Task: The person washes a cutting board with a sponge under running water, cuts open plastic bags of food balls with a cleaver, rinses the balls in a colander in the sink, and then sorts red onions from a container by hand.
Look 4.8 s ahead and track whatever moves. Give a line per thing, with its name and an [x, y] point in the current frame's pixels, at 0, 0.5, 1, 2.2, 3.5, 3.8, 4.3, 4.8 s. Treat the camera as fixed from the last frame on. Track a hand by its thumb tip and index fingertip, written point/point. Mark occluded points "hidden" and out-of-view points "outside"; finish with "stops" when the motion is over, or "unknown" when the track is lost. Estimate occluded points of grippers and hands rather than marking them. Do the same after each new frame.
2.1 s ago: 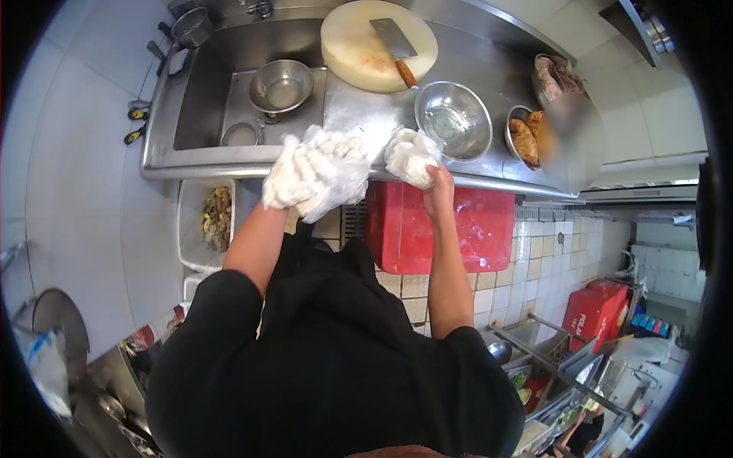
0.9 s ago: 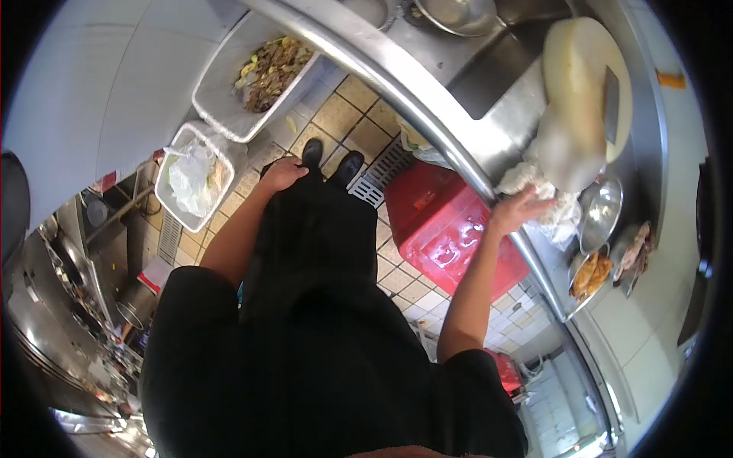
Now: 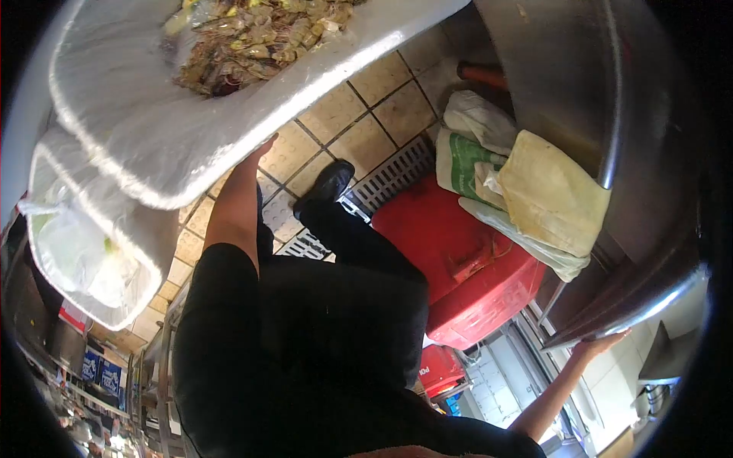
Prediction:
round white cutting board: [668, 203] [668, 203] [668, 203] [668, 203] [668, 203] [680, 174] stops
cleaver with wooden handle: [671, 238] [671, 238] [671, 238] [671, 238] [689, 220] [696, 218] [667, 254] [669, 247]
yellow-green vegetable scrap: [279, 132] [267, 124] [238, 235] hidden hidden hidden hidden hidden
left hand: [277, 136]/[261, 122] [286, 139]/[269, 128] [259, 341]/[219, 280] unknown
right hand: [626, 330]/[628, 321] [623, 330]/[623, 324] [625, 324]/[629, 325] [633, 327]/[624, 319] [679, 257]/[673, 248] [681, 261]/[678, 251] [657, 269]/[652, 264] [679, 253]/[673, 254]

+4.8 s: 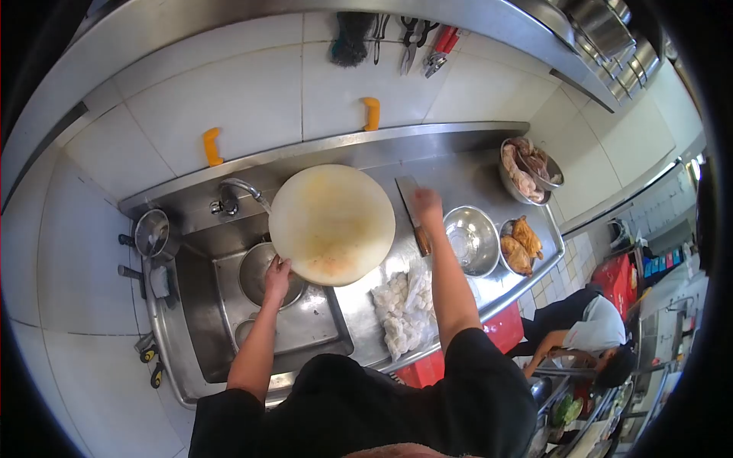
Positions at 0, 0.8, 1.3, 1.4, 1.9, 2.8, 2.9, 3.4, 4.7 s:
cleaver with wooden handle: [411, 208] [411, 208] [411, 208] [411, 208] [411, 208] [411, 208] [411, 208] [411, 208] [429, 253]
blue scrub brush with dark scouring pad: [350, 39] [357, 108] [339, 228] [301, 245] [338, 234] [337, 139] [363, 71] hidden hidden
plastic bag of large pale food pieces: [399, 335] [399, 335] [399, 335] [399, 335] [399, 335] [399, 335] [399, 335] [399, 335] [368, 326]
left hand: [288, 260]/[282, 253] [289, 258]/[283, 253] [283, 262]/[284, 256] [280, 265]/[285, 257] [285, 270]/[286, 263] [291, 255]/[280, 242] [295, 253]/[280, 237] [298, 254]/[286, 244] [366, 320]/[356, 309]
right hand: [408, 198]/[414, 198] [343, 124]/[345, 110] [333, 248]/[345, 225] [299, 264]/[309, 240] [334, 253]/[344, 230] [336, 153]/[321, 140] [372, 72]/[345, 61] [395, 116]/[383, 120] [428, 291]/[431, 286]

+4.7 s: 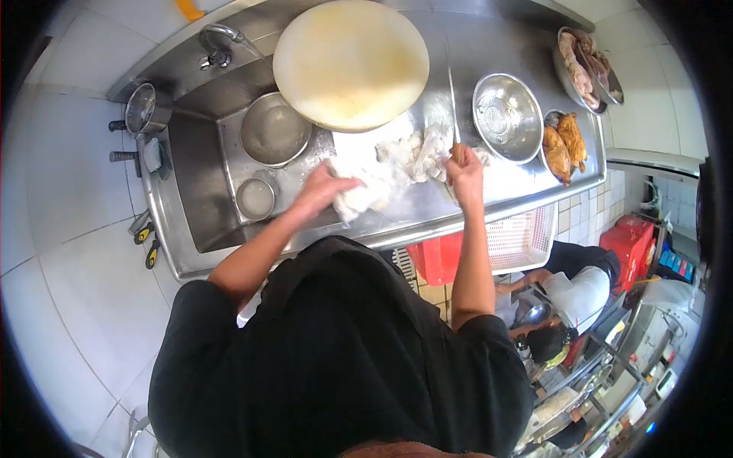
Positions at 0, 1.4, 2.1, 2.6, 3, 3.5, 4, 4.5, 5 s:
cleaver with wooden handle: [454, 112] [330, 51] [367, 26] [363, 39] [337, 71] [380, 43] [450, 142] [423, 122] [432, 96]
plastic bag of large pale food pieces: [363, 189] [328, 105] [340, 103] [339, 105] [344, 101] [343, 102] [353, 113] [379, 82] [382, 92]
left hand: [359, 181]/[352, 166] [326, 104]/[321, 99] [327, 104]/[325, 99] [327, 110]/[326, 103] [329, 111]/[330, 108] [325, 110]/[309, 85] [373, 114]/[378, 102] [381, 63]/[377, 53] [379, 66]/[376, 60]
right hand: [445, 159]/[450, 153] [345, 96]/[358, 108] [372, 78]/[381, 96] [374, 94]/[382, 115] [353, 120]/[367, 128] [385, 111]/[388, 126] [440, 191]/[432, 207] [410, 181]/[410, 191] [427, 151]/[443, 126]

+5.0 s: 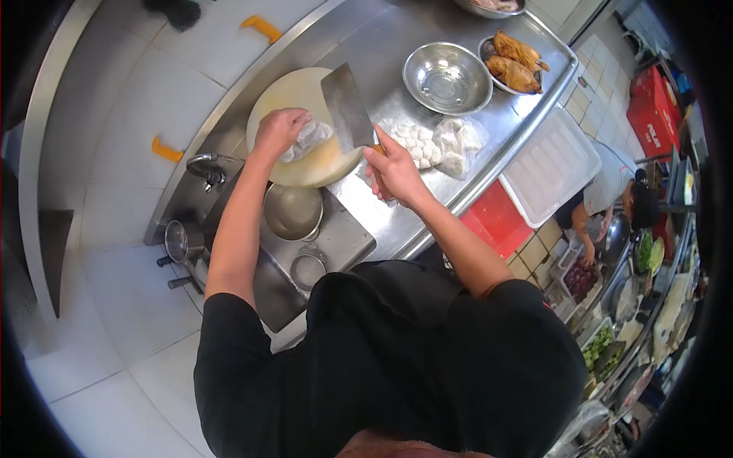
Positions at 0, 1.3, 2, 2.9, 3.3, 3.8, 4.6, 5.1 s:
cleaver with wooden handle: [349, 113] [305, 131] [342, 101] [332, 105] [332, 105] [332, 105] [332, 105] [304, 110]
plastic bag of large pale food pieces: [307, 137] [293, 145] [302, 130] [286, 154] [270, 191] [261, 204] [273, 169] [274, 162]
left hand: [307, 119]/[304, 116] [295, 107]/[296, 102] [288, 142]/[274, 139] [280, 161]/[290, 166] [253, 200]/[266, 194] [252, 218]/[261, 204] [270, 171]/[263, 173] [265, 169]/[255, 167]
right hand: [367, 154]/[374, 127] [324, 167]/[327, 137] [365, 136]/[354, 116] [294, 157]/[302, 139] [270, 198]/[268, 183] [258, 210]/[258, 197] [294, 156]/[305, 135] [322, 136]/[325, 126]

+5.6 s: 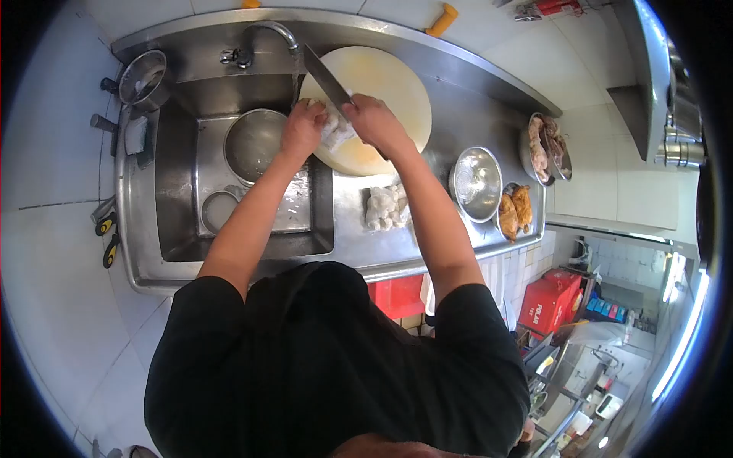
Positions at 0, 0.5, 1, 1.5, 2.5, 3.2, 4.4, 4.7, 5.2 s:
cleaver with wooden handle: [329, 84] [370, 120] [397, 110] [399, 118] stops
plastic bag of large pale food pieces: [336, 127] [339, 128] [330, 124] [304, 132] [251, 135] [248, 127] [205, 371] hidden hidden
left hand: [323, 115]/[321, 106] [303, 108]/[298, 110] [289, 137]/[287, 132] [284, 137]/[297, 136] [251, 147]/[257, 144] [230, 144]/[227, 136] [201, 376]/[195, 382] [200, 379]/[191, 393] [291, 237]/[289, 225]
right hand: [346, 108]/[353, 107] [395, 153]/[397, 158] [392, 134]/[407, 122] [318, 110]/[326, 95] [270, 135]/[279, 139] [270, 114]/[268, 114] [304, 211]/[301, 208] [339, 209]/[336, 205] [440, 208]/[443, 204]

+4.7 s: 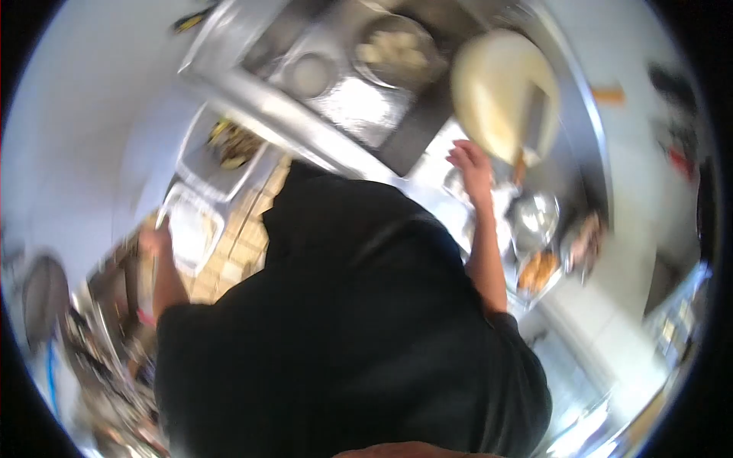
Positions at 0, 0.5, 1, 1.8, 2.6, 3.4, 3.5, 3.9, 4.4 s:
cleaver with wooden handle: [530, 126] [530, 126] [531, 126] [555, 203] [514, 138] [494, 125] [494, 123] [509, 89] [509, 81]
plastic bag of greyish-white food balls: [478, 179] [478, 179] [475, 189] [514, 166] [511, 111] [516, 117] [516, 116] [512, 112] [509, 113]
left hand: [167, 215]/[145, 225] [400, 138]/[406, 126] [471, 193]/[482, 166] [520, 141]/[520, 137] [493, 102]/[482, 98] [490, 104]/[477, 101] [492, 105]/[479, 102] [483, 99]/[472, 100] [473, 105]/[463, 111]
right hand: [457, 150]/[453, 145] [516, 218]/[518, 217] [511, 177]/[522, 176] [515, 229]/[515, 232] [504, 187]/[493, 186] [486, 178]/[482, 177] [486, 174]/[484, 176] [508, 133]/[502, 141] [514, 124]/[505, 130]

